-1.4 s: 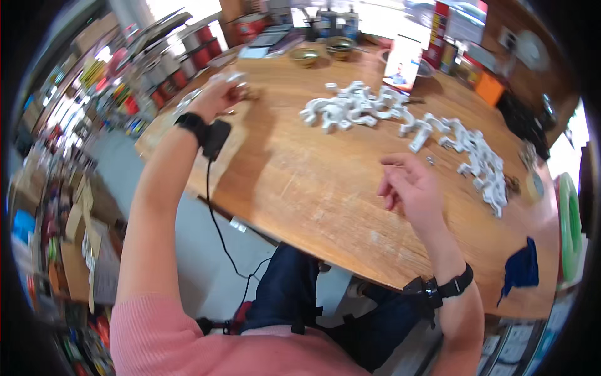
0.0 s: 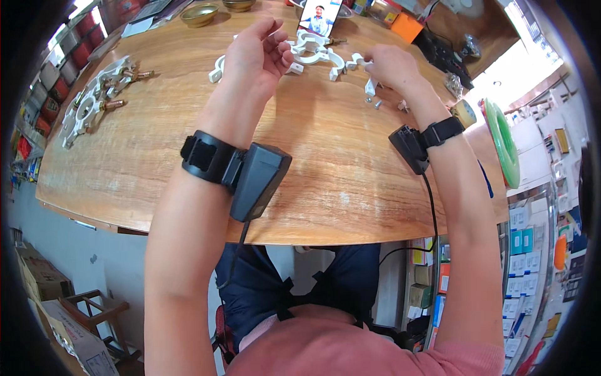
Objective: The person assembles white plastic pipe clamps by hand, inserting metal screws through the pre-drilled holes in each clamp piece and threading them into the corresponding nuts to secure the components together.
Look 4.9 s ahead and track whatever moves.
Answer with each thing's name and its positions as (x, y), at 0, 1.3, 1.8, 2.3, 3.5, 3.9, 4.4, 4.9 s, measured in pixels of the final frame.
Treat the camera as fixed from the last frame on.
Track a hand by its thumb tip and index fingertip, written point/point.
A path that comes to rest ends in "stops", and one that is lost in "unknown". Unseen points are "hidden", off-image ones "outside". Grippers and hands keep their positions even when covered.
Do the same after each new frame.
smartphone: (319, 16) (319, 16) (319, 16) (319, 16) (319, 16) (324, 22) outside outside
assembled white clamp with brass bolt: (314, 41) (315, 38) (341, 28) (354, 66) (239, 2) (255, 8) (287, 22) (298, 42)
left hand: (270, 20)/(279, 26) (260, 28)/(274, 32) (294, 29)/(299, 35) (328, 41)/(346, 56) outside/(234, 3) outside/(250, 8) (282, 9)/(280, 22) (302, 39)/(292, 40)
right hand: (371, 65)/(372, 62) (341, 52)/(337, 47) (381, 56)/(382, 51) (388, 95)/(389, 83) (346, 21)/(345, 29) (341, 20)/(339, 27) outside outside

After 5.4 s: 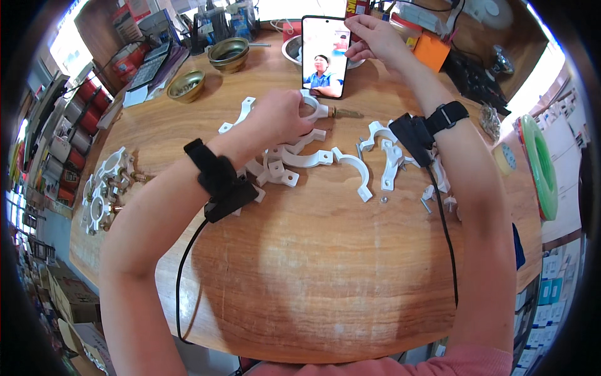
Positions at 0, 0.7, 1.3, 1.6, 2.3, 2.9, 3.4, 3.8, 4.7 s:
white clamp half with nut socket: hidden hidden hidden hidden hidden hidden (453, 175) (463, 161) (351, 241)
left hand: (308, 125)/(298, 108) (306, 125)/(304, 118) (293, 116)/(300, 105) (294, 113)/(297, 99) (239, 121)/(235, 130) (169, 164)/(202, 141) (176, 165)/(202, 178) (263, 232)/(303, 194) (361, 280)/(354, 201)
right hand: (345, 24)/(341, 26) (346, 25)/(344, 28) (345, 29)/(344, 33) (342, 28)/(342, 33) (451, 304)/(449, 306) outside (445, 182)/(444, 173) (465, 174)/(465, 156) (382, 242)/(368, 230)

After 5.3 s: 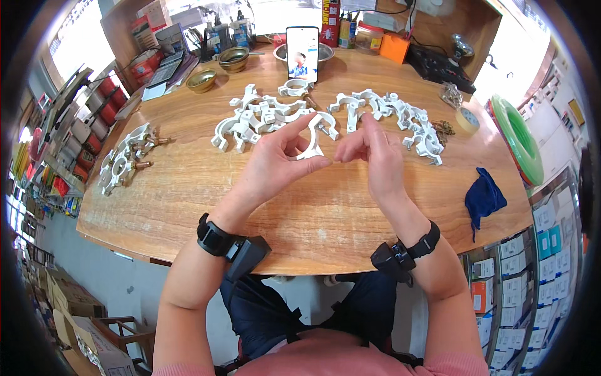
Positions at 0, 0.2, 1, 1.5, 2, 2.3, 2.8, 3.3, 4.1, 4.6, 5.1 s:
small silver screw: (329, 133) (329, 133) (321, 132) (319, 133) (321, 137) stops
left hand: (327, 165)/(312, 116) (330, 167)/(318, 119) (325, 166)/(308, 123) (325, 163)/(307, 127) (325, 166)/(310, 131) stops
right hand: (363, 120)/(340, 145) (351, 118)/(334, 137) (354, 121)/(333, 125) (354, 117)/(339, 119) (344, 124)/(335, 129) (332, 129)/(326, 140) (324, 136)/(320, 142) (328, 129)/(322, 141) (324, 135)/(318, 146) (324, 137)/(319, 148) (325, 145)/(330, 147)

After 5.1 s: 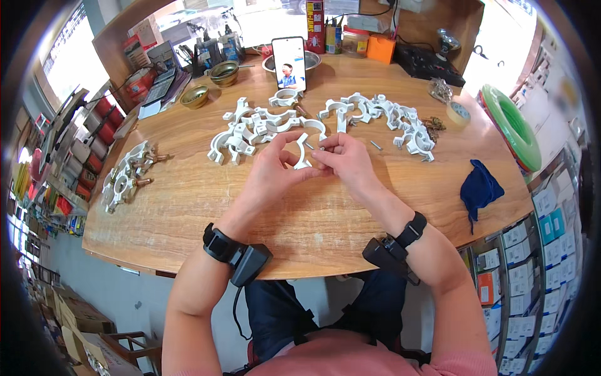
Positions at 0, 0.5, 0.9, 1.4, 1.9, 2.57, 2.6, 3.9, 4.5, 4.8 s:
white clamp half with nut socket: (301, 152) (286, 161) (287, 165) (301, 157) (281, 152) (283, 141) (281, 139) (309, 148) stops
small silver screw: (310, 147) hidden hidden hidden (342, 151) hidden hidden hidden hidden hidden
small silver screw: hidden (279, 184) (284, 191) (293, 184) (298, 174) hidden hidden hidden hidden hidden
left hand: (317, 172)/(299, 138) (285, 139)/(294, 142) (289, 139)/(302, 139) (304, 137)/(319, 133) (272, 128)/(280, 123) (272, 127)/(274, 120) (270, 128)/(271, 120) (315, 157)/(307, 129) stops
right hand: (314, 150)/(320, 151) (336, 163)/(337, 159) (329, 149)/(329, 146) (326, 136)/(313, 146) (347, 141)/(352, 146) (327, 134)/(323, 151) (323, 139)/(320, 157) (329, 128)/(322, 140) (335, 123)/(320, 142) (336, 121)/(325, 137)

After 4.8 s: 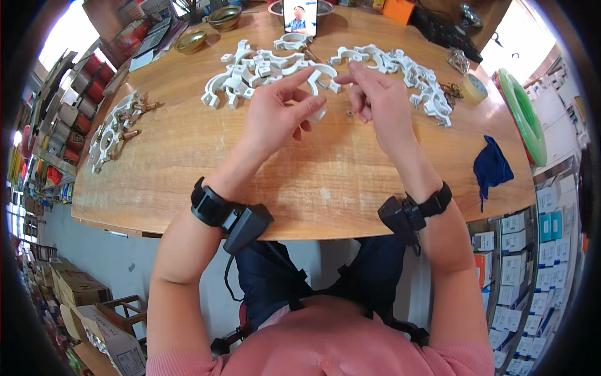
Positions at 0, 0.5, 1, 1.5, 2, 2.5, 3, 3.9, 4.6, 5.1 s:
white clamp half with nut socket: (314, 92) (315, 100) (316, 97) (316, 100) (317, 99) (317, 101) (308, 96) (291, 115) (295, 117) (302, 117)
small metal nut: hidden hidden hidden hidden hidden hidden (352, 90) (369, 133) stops
left hand: (323, 100)/(313, 73) (321, 109)/(312, 80) (323, 104)/(312, 86) (322, 107)/(311, 87) (324, 104)/(315, 85) (324, 105)/(313, 86) (314, 96)/(308, 84) (298, 86)/(308, 95) (301, 87)/(316, 93) (307, 89)/(328, 92)
right hand: (355, 65)/(339, 84) (323, 94)/(321, 105) (334, 84)/(326, 95) (337, 86)/(330, 98) (332, 89)/(326, 102) (331, 91)/(325, 102) (352, 91)/(355, 91) unknown

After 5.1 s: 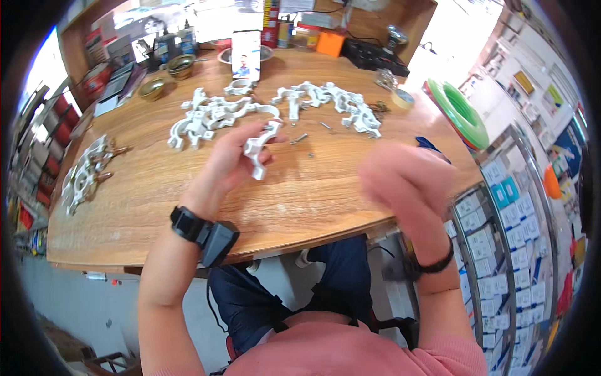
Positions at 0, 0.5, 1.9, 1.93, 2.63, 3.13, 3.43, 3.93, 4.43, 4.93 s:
white clamp half with nut socket: (257, 148) (267, 149) (226, 126) (225, 125) (236, 133) (246, 140) (260, 145) (259, 153) (237, 139) (220, 140)
plain white clamp half: (271, 110) (271, 110) (271, 110) (271, 110) (276, 98) (271, 127) (281, 136) (280, 135) (255, 121) (232, 136)
small silver screw: hidden (291, 125) (326, 152) stops
left hand: (260, 123)/(276, 125) (268, 123)/(287, 122) (220, 98)/(236, 104) (220, 98)/(237, 105) (229, 101)/(243, 111) (243, 108)/(252, 105) (250, 116)/(261, 104) (254, 120)/(273, 112) (223, 104)/(244, 98) (202, 107)/(225, 102)
right hand: (371, 186)/(370, 178) (296, 129)/(288, 140) (327, 137)/(336, 133) (323, 135)/(333, 131) (294, 118)/(303, 114) (277, 163)/(289, 155) (278, 166)/(296, 162) (278, 160)/(294, 159) (297, 108)/(300, 117) (347, 76)/(351, 86)

